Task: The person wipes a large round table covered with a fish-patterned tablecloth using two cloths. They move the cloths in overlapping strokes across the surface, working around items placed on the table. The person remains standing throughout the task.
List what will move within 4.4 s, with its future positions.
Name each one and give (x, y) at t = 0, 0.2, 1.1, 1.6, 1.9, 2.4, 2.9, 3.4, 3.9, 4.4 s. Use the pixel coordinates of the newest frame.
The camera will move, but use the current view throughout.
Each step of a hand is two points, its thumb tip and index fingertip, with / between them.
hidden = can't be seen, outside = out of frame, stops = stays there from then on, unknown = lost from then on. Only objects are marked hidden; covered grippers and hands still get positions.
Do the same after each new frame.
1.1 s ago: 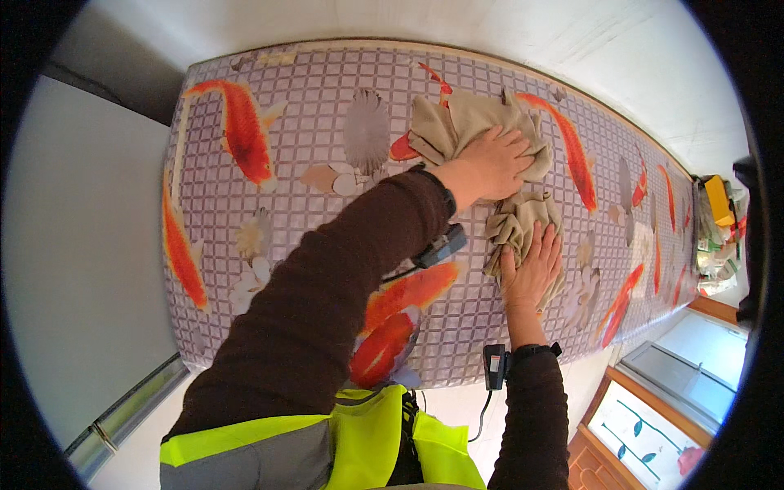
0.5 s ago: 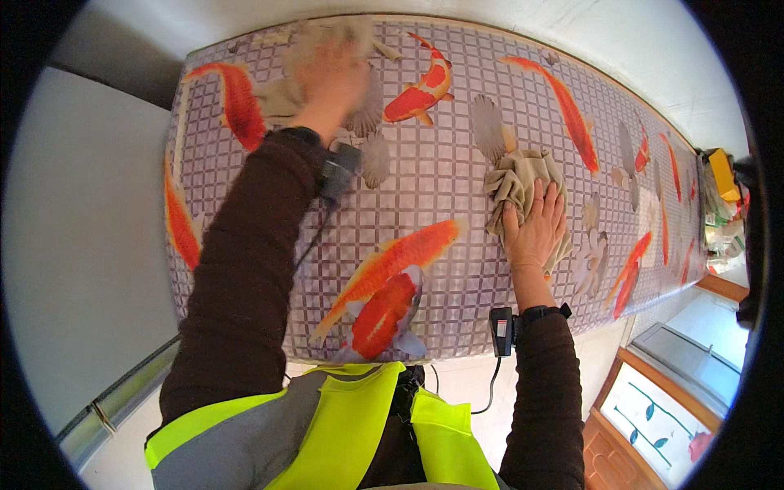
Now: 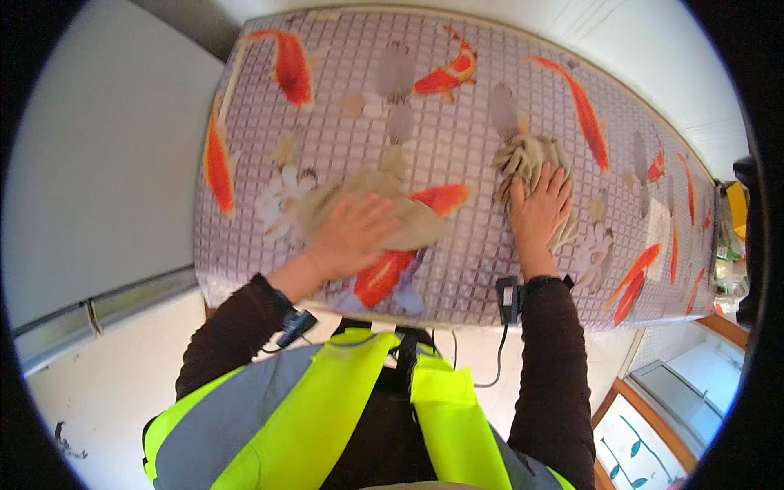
smooth beige cleaning cloth: (371, 211) (272, 191) (314, 280) (247, 349) (225, 381) (214, 411) (210, 396) (222, 403) (212, 383) (167, 383)
crumpled khaki cleaning cloth: (534, 181) (532, 180) (508, 251) (392, 223) (280, 306) (176, 346) (77, 362) (181, 258) (175, 235) (190, 277)
left hand: (374, 246)/(393, 216) (283, 209)/(277, 179) (340, 296)/(330, 267) (219, 358)/(236, 334) (200, 392)/(203, 369) (197, 417)/(193, 400) (195, 396)/(195, 386) (204, 406)/(207, 397) (197, 381)/(203, 377) (151, 386)/(150, 371)
right hand: (516, 181)/(549, 166) (515, 178)/(545, 161) (487, 266)/(506, 238) (438, 206)/(396, 194) (306, 291)/(237, 246) (160, 352)/(151, 309) (60, 365)/(35, 329) (140, 244)/(142, 209) (161, 246)/(152, 204) (156, 269)/(164, 233)

